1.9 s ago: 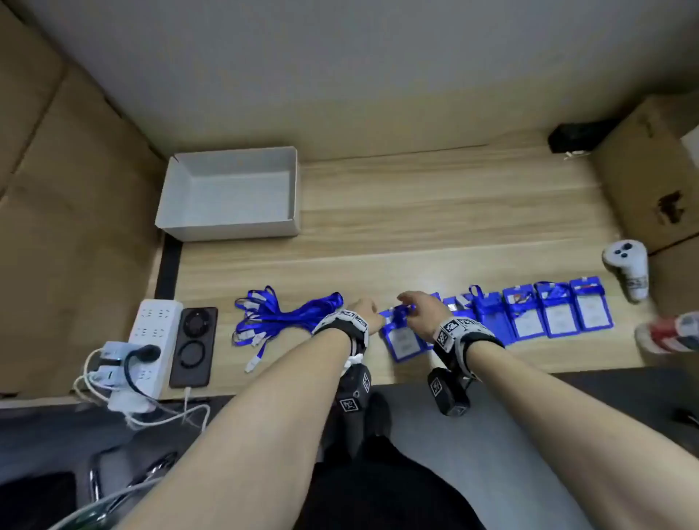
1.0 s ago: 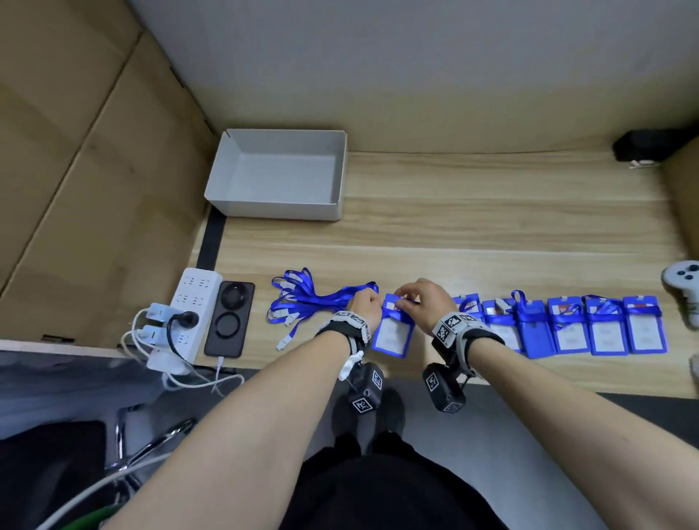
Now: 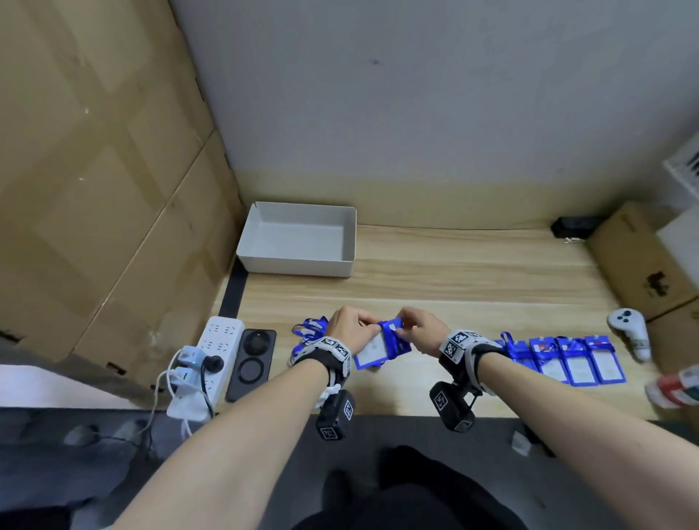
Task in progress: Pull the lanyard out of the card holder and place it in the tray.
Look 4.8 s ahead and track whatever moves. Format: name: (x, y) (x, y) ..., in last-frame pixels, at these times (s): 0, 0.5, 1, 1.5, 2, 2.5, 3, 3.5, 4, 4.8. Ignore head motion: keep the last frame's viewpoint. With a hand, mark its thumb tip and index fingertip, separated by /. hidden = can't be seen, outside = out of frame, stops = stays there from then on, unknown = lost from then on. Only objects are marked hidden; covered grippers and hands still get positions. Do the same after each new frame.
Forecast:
blue card holder: (377, 346) (391, 322) (406, 299) (408, 292) (415, 275) (413, 270) (380, 302) (394, 304) stops
blue lanyard: (392, 339) (406, 310) (421, 289) (422, 282) (428, 269) (440, 272) (423, 282) (461, 268) (422, 285) (416, 270)
left hand: (377, 328)/(382, 326) (394, 300)/(397, 300) (404, 281)/(404, 279) (410, 275)/(410, 276) (394, 253)/(394, 257) (409, 262)/(413, 261) (374, 293)/(378, 293) (394, 289)/(393, 290) (397, 287)/(387, 290) (411, 272)/(408, 276)
right hand: (399, 332)/(399, 330) (407, 300)/(410, 302) (427, 283)/(433, 282) (426, 276)/(432, 274) (434, 268)/(439, 269) (437, 254)/(432, 273) (453, 288)/(453, 296) (427, 298)/(417, 291) (421, 284)/(429, 292) (417, 268)/(420, 275)

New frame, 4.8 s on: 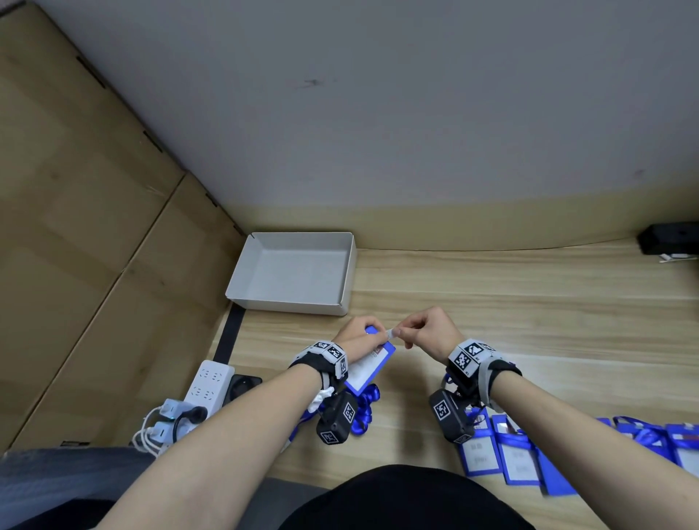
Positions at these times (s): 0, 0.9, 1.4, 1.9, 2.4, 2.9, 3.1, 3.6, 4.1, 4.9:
blue card holder: (370, 364) (378, 368) (382, 360) (395, 375) (386, 368) (376, 366) stops
blue lanyard: (393, 333) (410, 332) (419, 328) (432, 350) (425, 331) (411, 322) (369, 276) (412, 317) (424, 341) (426, 342)
left hand: (390, 333)/(385, 338) (397, 334)/(393, 326) (394, 338)/(393, 338) (408, 360)/(403, 361) (410, 318)/(417, 325) (392, 318)/(391, 322) (337, 270)/(336, 278) (374, 314)/(372, 321) (388, 338)/(387, 328) (389, 330)/(389, 330)
right hand: (396, 330)/(397, 340) (396, 335)/(399, 338) (410, 332)/(412, 335) (426, 357)/(434, 360) (430, 330)/(431, 337) (422, 323)/(427, 337) (392, 277)/(396, 291) (435, 309)/(438, 323) (459, 343)/(464, 352) (449, 344)/(456, 354)

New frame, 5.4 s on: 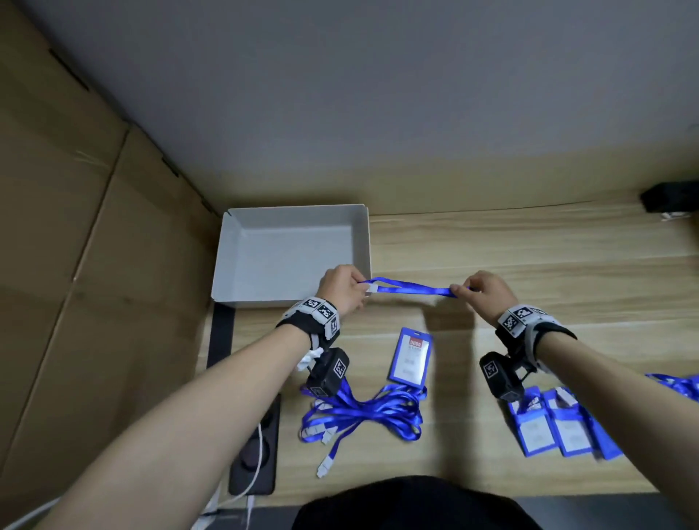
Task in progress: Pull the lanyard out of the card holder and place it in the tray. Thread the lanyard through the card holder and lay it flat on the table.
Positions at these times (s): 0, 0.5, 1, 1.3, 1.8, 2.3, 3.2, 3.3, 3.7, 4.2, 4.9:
blue lanyard: (407, 287) (328, 256) (292, 229) (297, 237) stops
blue lanyard: hidden hidden hidden hidden hidden (331, 382) (322, 334) (333, 324) (412, 305) (508, 357) (614, 357)
left hand: (364, 286)/(365, 287) (271, 255)/(270, 257) (237, 226)/(240, 224) (243, 227)/(242, 223) (297, 302)/(304, 308) (326, 382)/(321, 379) (294, 321)/(290, 333) (300, 312)/(297, 330) (338, 306)/(330, 307) (439, 330)/(443, 335) (467, 327)/(461, 327)
right hand: (452, 290)/(467, 303) (366, 249)/(373, 261) (326, 223)/(322, 225) (343, 234)/(333, 230) (350, 329)/(343, 332) (353, 396)/(341, 393) (340, 346)/(352, 361) (357, 339)/(367, 348) (461, 308)/(474, 322) (501, 339)/(489, 327) (478, 337)/(478, 351)

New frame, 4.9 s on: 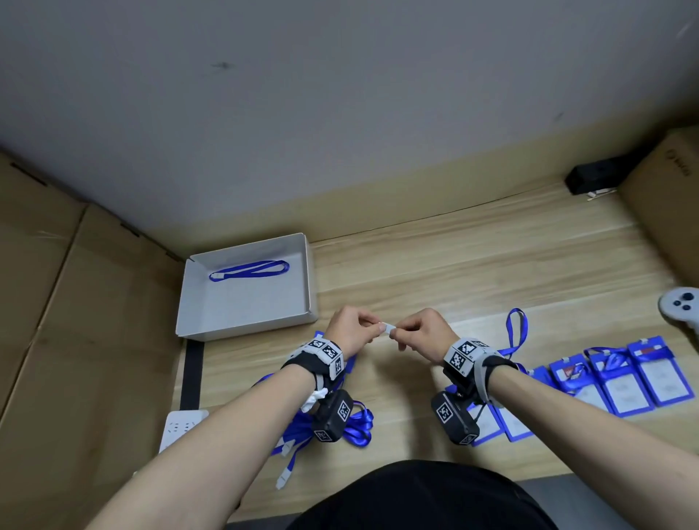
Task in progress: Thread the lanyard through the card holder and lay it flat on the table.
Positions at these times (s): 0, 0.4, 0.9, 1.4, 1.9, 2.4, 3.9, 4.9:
blue card holder: (320, 337) (320, 337) (320, 337) (342, 351) (343, 358) (360, 349) (358, 280) (334, 258)
blue lanyard: (513, 333) (511, 335) (505, 329) (499, 328) (499, 327) (504, 334) (461, 336) (377, 249)
left hand: (385, 326)/(382, 327) (382, 337)/(380, 336) (369, 335)/(376, 330) (346, 354)/(344, 331) (348, 357)/(344, 340) (365, 337)/(366, 334) (345, 275)/(349, 264) (344, 273)/(332, 260)
right hand: (391, 333)/(397, 347) (392, 340)/(397, 355) (386, 337)/(394, 349) (384, 341)/(386, 345) (388, 336)/(381, 335) (385, 344)/(386, 355) (381, 275)/(383, 285) (389, 247)/(384, 253)

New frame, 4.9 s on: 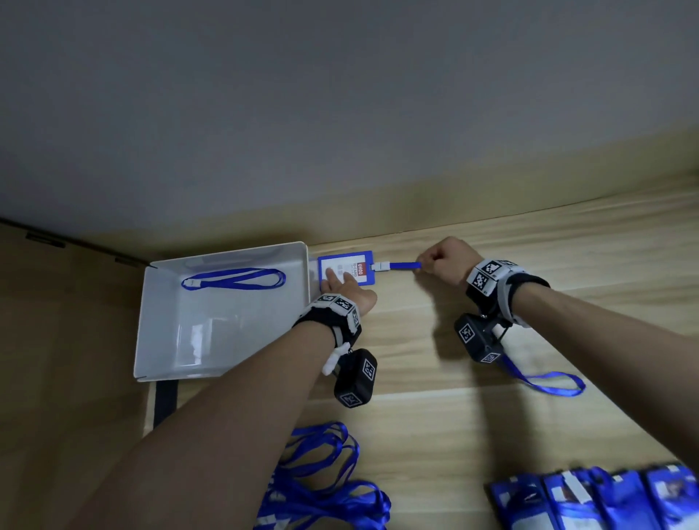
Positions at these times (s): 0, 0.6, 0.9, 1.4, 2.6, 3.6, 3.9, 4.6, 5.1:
blue lanyard: (406, 266) (443, 258) (434, 263) (491, 260) (439, 258) (432, 261) (485, 255) (497, 252) (501, 251)
left hand: (359, 299)/(343, 272) (361, 297)/(341, 275) (361, 297)/(341, 275) (364, 302)/(341, 272) (364, 302)/(342, 273) (474, 295)/(473, 252) stops
right hand: (424, 266)/(417, 273) (497, 251)/(498, 257) (477, 257)/(470, 250) (386, 272)/(387, 267) (484, 252)/(481, 255) (496, 255)/(508, 262) (552, 249)/(552, 256) (603, 232)/(609, 240) (653, 228)/(663, 220)

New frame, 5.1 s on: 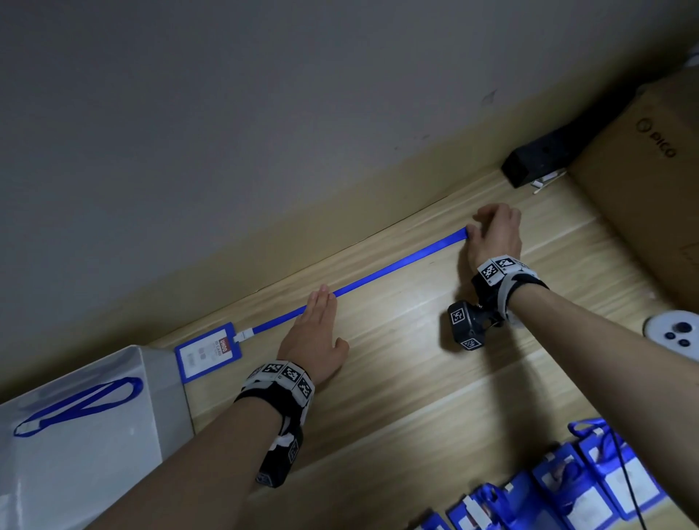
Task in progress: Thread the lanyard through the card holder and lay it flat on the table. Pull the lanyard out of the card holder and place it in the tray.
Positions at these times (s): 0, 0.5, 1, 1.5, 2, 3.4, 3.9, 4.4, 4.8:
blue card holder: (433, 523) (433, 523) (433, 523) (401, 528) (342, 517) (258, 483) outside (291, 513) (284, 511)
left hand: (340, 336)/(330, 291) (346, 347)/(350, 315) outside outside outside outside/(213, 525) outside outside outside
right hand: (474, 226)/(479, 216) (443, 313)/(436, 314) (431, 528)/(418, 524) outside outside (279, 525)/(278, 486) (402, 483)/(397, 458) outside outside

